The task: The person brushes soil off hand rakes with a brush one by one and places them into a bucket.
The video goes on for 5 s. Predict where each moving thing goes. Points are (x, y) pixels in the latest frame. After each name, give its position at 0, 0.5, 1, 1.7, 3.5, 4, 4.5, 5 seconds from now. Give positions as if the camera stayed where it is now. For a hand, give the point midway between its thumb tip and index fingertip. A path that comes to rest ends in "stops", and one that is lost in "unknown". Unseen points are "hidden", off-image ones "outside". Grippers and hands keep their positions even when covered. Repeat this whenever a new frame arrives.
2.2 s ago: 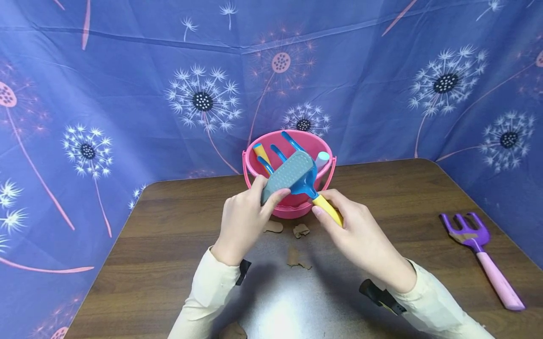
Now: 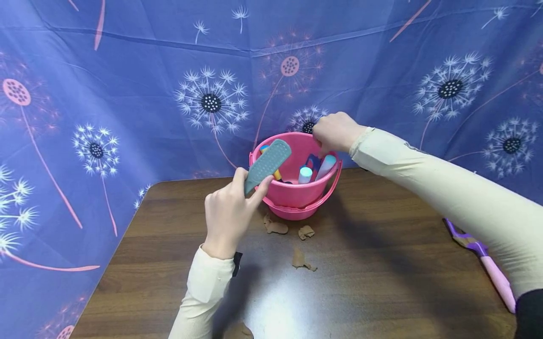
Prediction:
gray-teal scrub brush: (267, 165) (271, 166) (272, 167) (274, 167) (276, 169) (276, 169) (275, 169) (279, 172)
purple hand rake with pink handle: (484, 257) (484, 257) (484, 257) (484, 257) hidden hidden hidden (448, 216)
left hand: (262, 183) (264, 187) (266, 187) (268, 186) (271, 189) stops
right hand: (331, 152) (323, 156) (320, 149) (317, 144) unknown

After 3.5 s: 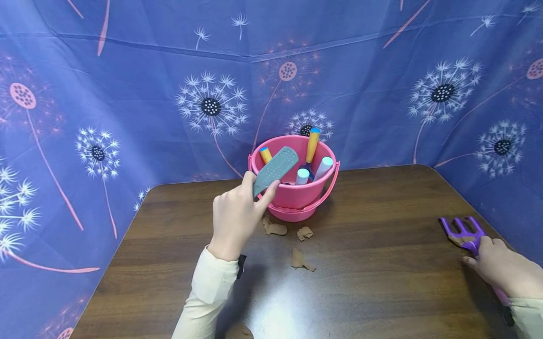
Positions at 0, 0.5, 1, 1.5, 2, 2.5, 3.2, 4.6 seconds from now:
gray-teal scrub brush: (275, 170) (275, 170) (274, 170) (277, 173) (282, 174) (282, 173) (287, 179) (289, 182)
purple hand rake with pink handle: hidden hidden hidden (440, 215) (370, 203) (328, 190) (333, 190) (338, 181)
left hand: (270, 189) (269, 189) (268, 189) (271, 191) (275, 193) (275, 191) (282, 196) (282, 197)

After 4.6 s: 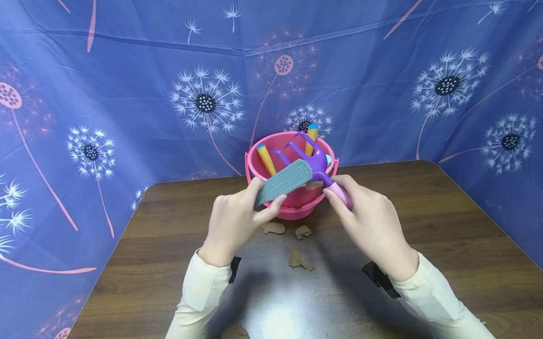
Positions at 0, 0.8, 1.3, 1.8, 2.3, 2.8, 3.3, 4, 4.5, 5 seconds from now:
gray-teal scrub brush: (284, 182) (285, 182) (287, 184) (288, 185) (281, 177) (273, 171) (279, 177) (276, 174) (278, 175) (271, 168)
purple hand rake with pink handle: (331, 184) (332, 184) (337, 181) (337, 181) (336, 184) (334, 183) (336, 182) (336, 182) (335, 183) (316, 199)
left hand: (277, 197) (275, 195) (275, 197) (277, 196) (273, 193) (266, 190) (270, 194) (269, 192) (271, 191) (264, 187)
right hand: (334, 189) (334, 190) (340, 185) (339, 186) (338, 188) (336, 188) (337, 188) (339, 187) (335, 191) (316, 206)

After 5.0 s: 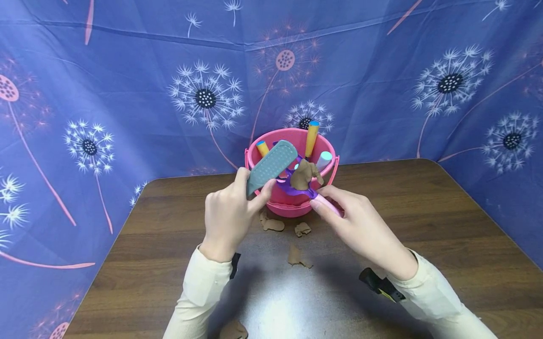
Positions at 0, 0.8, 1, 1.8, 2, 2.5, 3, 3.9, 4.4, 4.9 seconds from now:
gray-teal scrub brush: (271, 166) (286, 177) (279, 170) (286, 174) (286, 174) (285, 176) (289, 180) (290, 182) (281, 170) (288, 180)
purple hand rake with pink handle: (316, 197) (316, 198) (319, 195) (323, 190) (320, 194) (324, 190) (325, 189) (327, 189) (321, 193) (328, 189)
left hand: (265, 185) (277, 192) (274, 189) (280, 191) (279, 191) (278, 192) (280, 194) (283, 197) (274, 189) (280, 193)
right hand: (317, 204) (317, 205) (320, 203) (326, 195) (321, 198) (327, 196) (327, 195) (331, 193) (326, 197) (329, 194)

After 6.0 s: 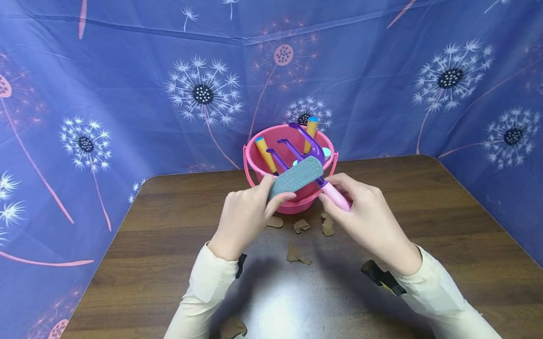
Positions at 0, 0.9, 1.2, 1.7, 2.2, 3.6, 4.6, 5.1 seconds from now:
gray-teal scrub brush: (296, 178) (302, 178) (298, 179) (284, 169) (272, 162) (284, 168) (251, 153) (250, 158)
purple hand rake with pink handle: (325, 186) (319, 190) (319, 190) (317, 192) (315, 194) (319, 187) (319, 188) (325, 162)
left hand: (287, 193) (292, 197) (293, 193) (279, 189) (267, 182) (280, 191) (246, 180) (247, 177)
right hand: (328, 193) (322, 195) (322, 196) (319, 199) (316, 202) (325, 190) (325, 192) (334, 172)

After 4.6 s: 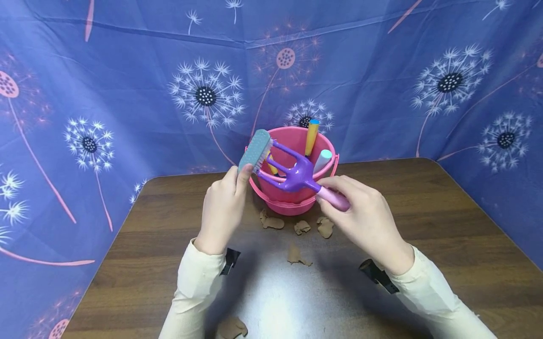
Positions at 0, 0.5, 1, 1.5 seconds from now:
gray-teal scrub brush: (254, 154) (252, 159) (241, 159) (223, 174)
purple hand rake with pink handle: (320, 189) (326, 163) (277, 174) hidden
left hand: (248, 180) (249, 177) (241, 176) (224, 188)
right hand: (326, 193) (335, 173) (290, 166) (266, 165)

